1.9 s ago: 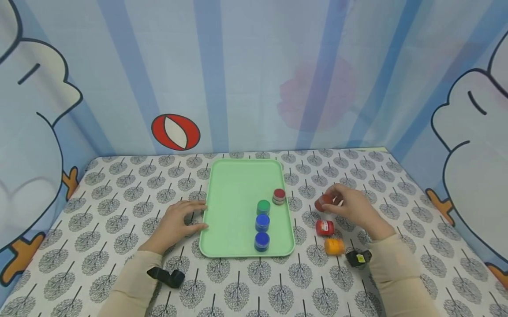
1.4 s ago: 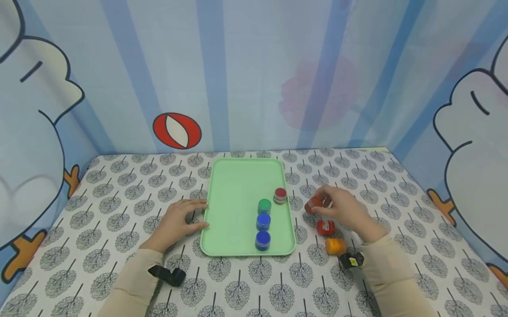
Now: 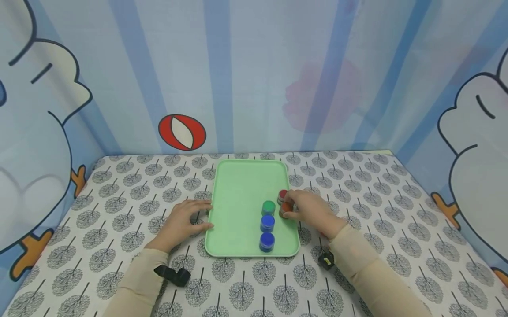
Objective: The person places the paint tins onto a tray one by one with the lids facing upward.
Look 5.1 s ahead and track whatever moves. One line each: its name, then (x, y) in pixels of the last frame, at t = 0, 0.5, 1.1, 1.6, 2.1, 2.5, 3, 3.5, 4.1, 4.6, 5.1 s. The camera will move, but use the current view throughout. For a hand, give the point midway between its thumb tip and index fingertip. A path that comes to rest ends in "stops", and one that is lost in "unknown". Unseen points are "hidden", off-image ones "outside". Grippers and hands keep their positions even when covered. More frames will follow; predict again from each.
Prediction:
red paint tin: (329, 230) (329, 230) (329, 230) (329, 230) (329, 230) (329, 230) (329, 229) (329, 229) (330, 230) (327, 228) (321, 220)
right hand: (280, 208) (281, 207) (288, 203) (300, 204) (314, 209) (322, 216) (326, 220) (327, 223) (327, 226) (325, 223) (315, 215)

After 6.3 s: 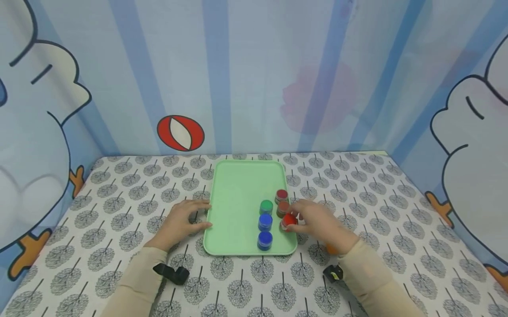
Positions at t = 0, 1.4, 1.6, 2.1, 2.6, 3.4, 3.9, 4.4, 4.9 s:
orange paint tin: (332, 249) (332, 249) (332, 249) (332, 249) (332, 249) (332, 249) (335, 246) (336, 248) (326, 239)
right hand: (282, 217) (281, 215) (283, 214) (296, 216) (305, 220) (324, 231) (329, 240) (330, 242) (322, 232)

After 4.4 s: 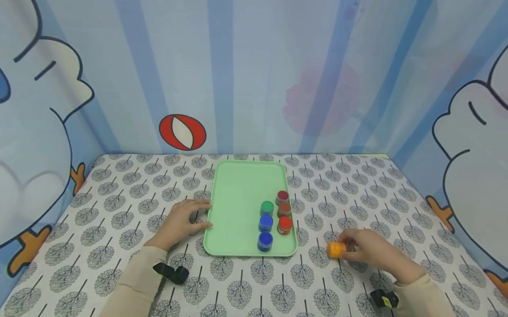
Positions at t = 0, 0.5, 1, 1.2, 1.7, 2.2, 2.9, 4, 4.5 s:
orange paint tin: (337, 250) (327, 241) (314, 237) (311, 236) (303, 236) (295, 237) (290, 241) stops
right hand: (330, 244) (322, 234) (309, 229) (305, 229) (298, 229) (290, 230) (284, 233) stops

